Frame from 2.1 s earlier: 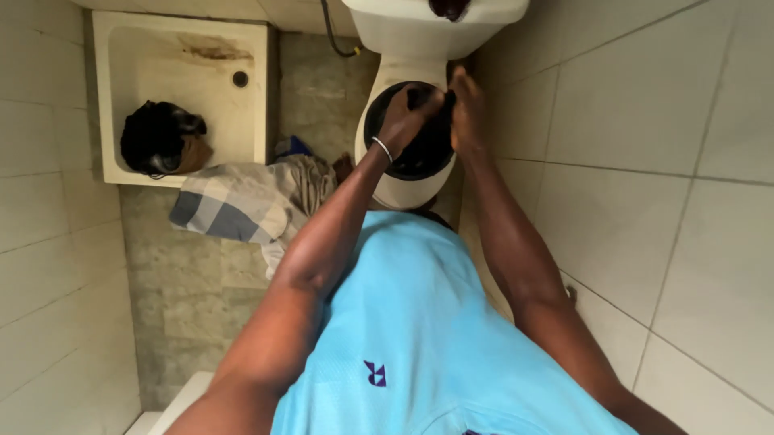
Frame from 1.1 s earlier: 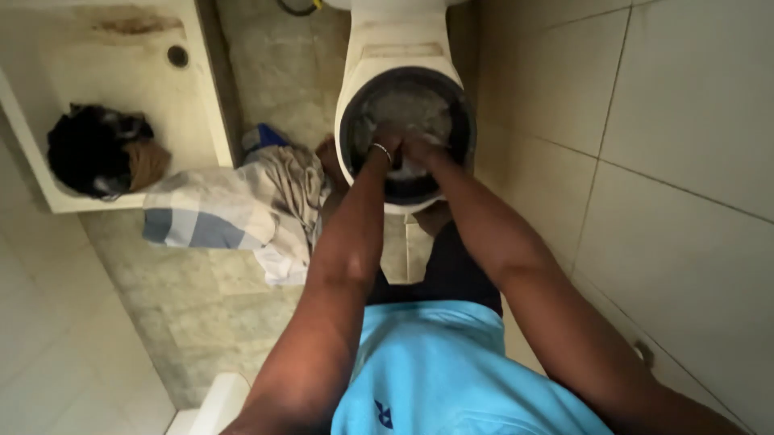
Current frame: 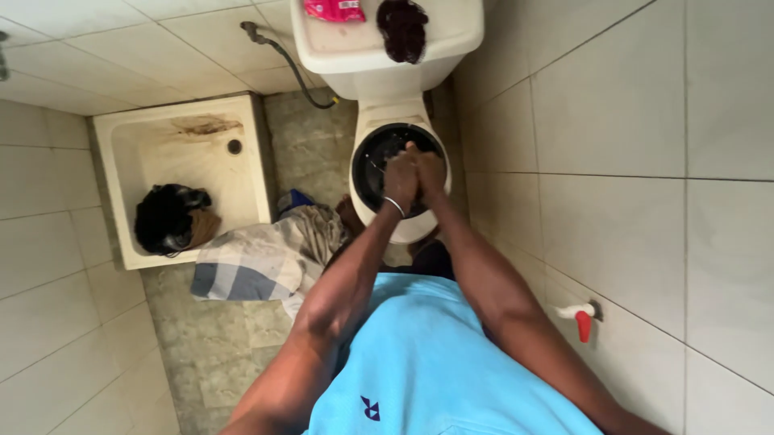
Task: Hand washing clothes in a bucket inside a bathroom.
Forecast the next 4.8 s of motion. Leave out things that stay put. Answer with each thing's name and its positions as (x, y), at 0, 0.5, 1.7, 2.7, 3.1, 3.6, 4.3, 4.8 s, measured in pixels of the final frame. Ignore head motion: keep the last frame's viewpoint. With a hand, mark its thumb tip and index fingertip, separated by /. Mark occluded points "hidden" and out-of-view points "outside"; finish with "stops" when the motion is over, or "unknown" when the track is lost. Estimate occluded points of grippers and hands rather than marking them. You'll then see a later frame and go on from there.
black wet garment: (409, 163) (409, 172) (411, 158) (410, 176) (407, 157) (431, 161) (415, 158) (408, 146)
left hand: (414, 160)/(410, 164) (408, 142)/(412, 151) (421, 131)/(428, 138) (422, 146)/(418, 157) (391, 127)/(405, 142) (428, 134)/(428, 136) (408, 127)/(416, 137) (408, 117)/(427, 126)
right hand: (408, 143)/(405, 161) (404, 157)/(408, 163) (402, 163)/(403, 163) (411, 177)/(407, 165) (402, 156)/(403, 165) (435, 124)/(422, 126) (411, 118)/(414, 123) (399, 141)/(403, 149)

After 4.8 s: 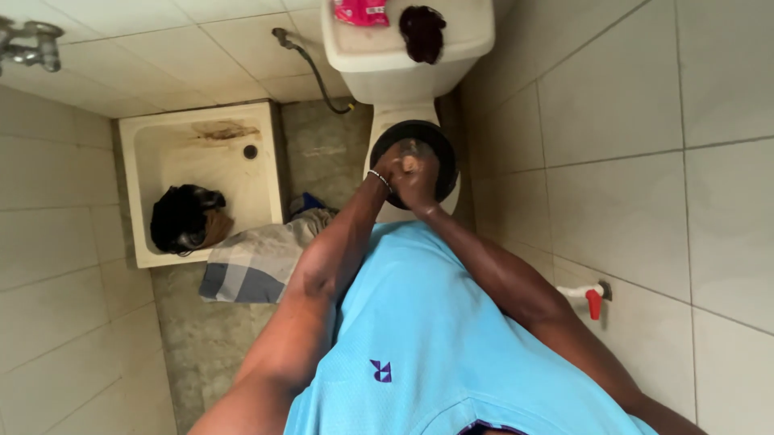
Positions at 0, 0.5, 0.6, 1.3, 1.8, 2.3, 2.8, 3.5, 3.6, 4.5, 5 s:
black wet garment: (406, 163) (443, 165) (434, 165) (434, 148) (409, 165) (407, 157) (415, 146) (418, 156) (418, 157) (427, 157) (418, 141)
left hand: (408, 136)/(426, 145) (439, 140)/(435, 146) (427, 133)/(423, 144) (431, 141)/(423, 139) (415, 141)/(411, 139) (395, 120)/(410, 126) (382, 114)/(374, 102) (437, 141)/(441, 149) (436, 139)/(431, 151) (432, 135)/(417, 142) (415, 132)/(421, 147)
right hand: (398, 157)/(401, 165) (436, 138)/(431, 134) (430, 137)/(427, 134) (421, 130)/(422, 124) (399, 166)/(398, 163) (412, 139)/(417, 135) (447, 135)/(457, 124) (428, 134)/(430, 142) (431, 137)/(434, 143) (431, 135)/(425, 139) (425, 126)/(421, 138)

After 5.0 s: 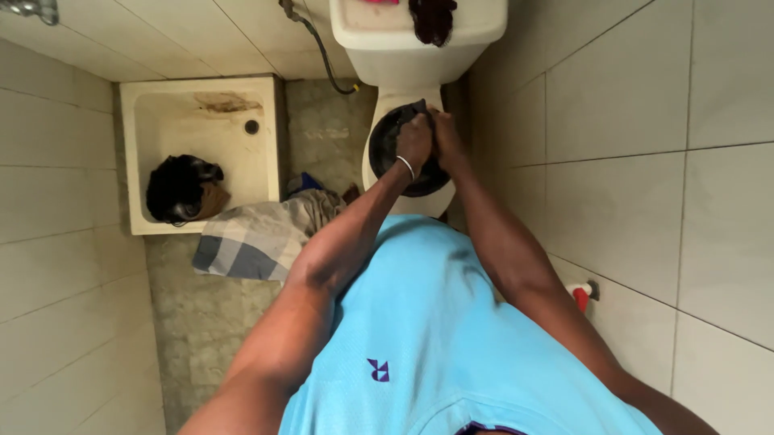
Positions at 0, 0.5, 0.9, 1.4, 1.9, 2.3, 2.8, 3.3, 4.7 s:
black wet garment: (421, 127) (418, 149) (415, 153) (413, 145) (439, 149) (408, 158) (435, 147) (417, 155) (428, 129)
left hand: (418, 117)/(423, 133) (422, 118)/(428, 129) (421, 131)/(422, 132) (419, 124)/(434, 131) (434, 119)/(435, 131) (413, 114)/(420, 121) (442, 124)/(439, 129) (422, 126)/(417, 120) (411, 87)/(409, 78)
right hand: (430, 111)/(424, 124) (418, 139)/(417, 137) (417, 120)/(423, 120) (397, 126)/(404, 130) (439, 116)/(428, 116) (412, 130)/(412, 138) (441, 117)/(432, 117) (407, 151)/(409, 144) (457, 123)/(466, 114)

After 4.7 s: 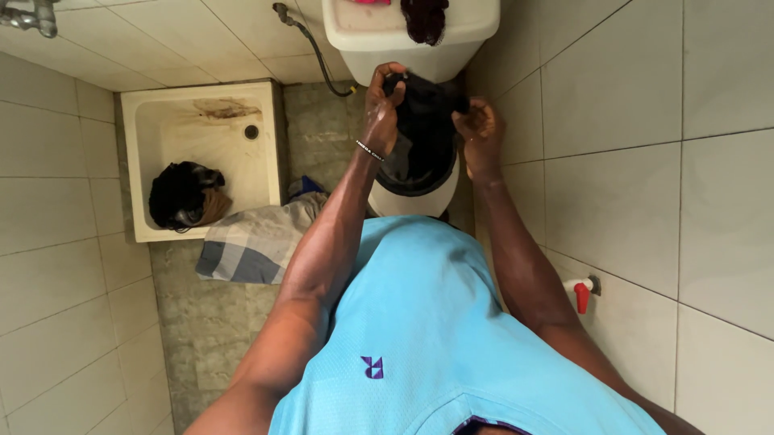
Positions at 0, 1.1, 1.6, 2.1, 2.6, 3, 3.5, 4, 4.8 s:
black wet garment: (424, 121) (438, 132) (415, 145) (415, 148) (441, 132) (421, 123) (427, 126) (422, 144) (413, 141)
left hand: (405, 80)/(403, 71) (444, 139)/(441, 127) (412, 111)/(425, 110) (409, 100)/(424, 110) (440, 104)/(433, 97) (416, 101)/(419, 111) (420, 127)/(422, 138) (422, 122)/(421, 134) (427, 123)/(425, 127)
right hand: (453, 114)/(461, 104) (433, 110)/(434, 109) (402, 134)/(405, 129) (401, 133)/(405, 132) (438, 98)/(429, 97) (409, 116)/(415, 127) (415, 111)/(425, 107) (420, 134)/(427, 132) (410, 135)/(412, 143)

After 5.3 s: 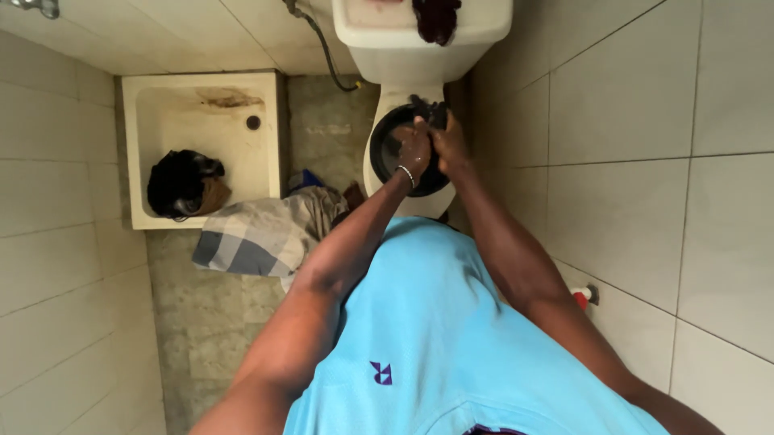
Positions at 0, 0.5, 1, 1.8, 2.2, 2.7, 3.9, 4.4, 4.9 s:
black wet garment: (431, 121) (413, 146) (419, 138) (441, 128) (414, 136) (423, 131) (432, 120) (417, 141) (418, 143)
left hand: (422, 117)/(425, 133) (416, 115)/(422, 127) (406, 102)/(416, 125) (436, 107)/(445, 121) (422, 100)/(426, 115) (406, 103)/(421, 114) (434, 120)/(436, 135) (422, 109)/(427, 114) (403, 104)/(416, 126)
right hand: (419, 117)/(426, 108) (409, 132)/(413, 137) (421, 110)/(426, 124) (433, 113)/(431, 115) (406, 121)/(414, 131) (422, 101)/(423, 117) (424, 118)/(428, 109) (409, 132)/(413, 131) (422, 120)/(430, 115)

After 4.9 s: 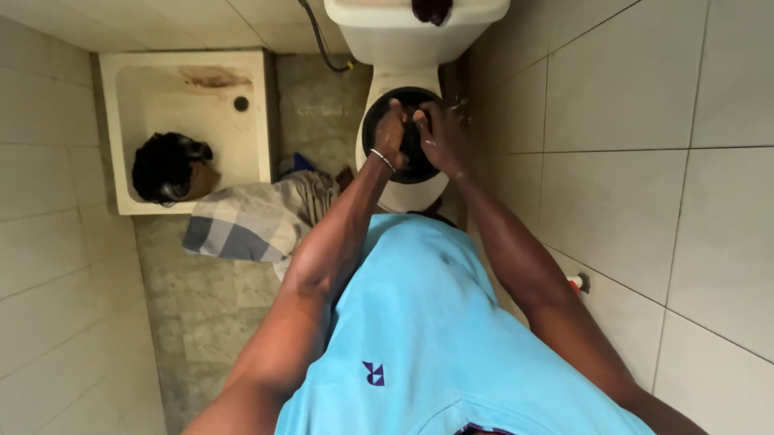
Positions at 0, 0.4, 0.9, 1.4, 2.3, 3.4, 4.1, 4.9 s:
black wet garment: (411, 139) (411, 151) (403, 171) (406, 171) (400, 172) (404, 163) (404, 171) (394, 156)
left hand: (395, 99)/(409, 121) (400, 151)/(399, 146) (403, 171)/(391, 157) (402, 154)/(393, 143) (398, 158)/(398, 159) (393, 143)/(401, 151) (393, 140)/(406, 154) (392, 173)/(399, 173)
right hand: (415, 117)/(423, 110) (418, 153)/(415, 134) (407, 148)/(407, 128) (409, 148)/(407, 143) (398, 142)/(403, 139) (394, 159)/(401, 146) (409, 142)/(416, 142) (400, 155)/(405, 147)

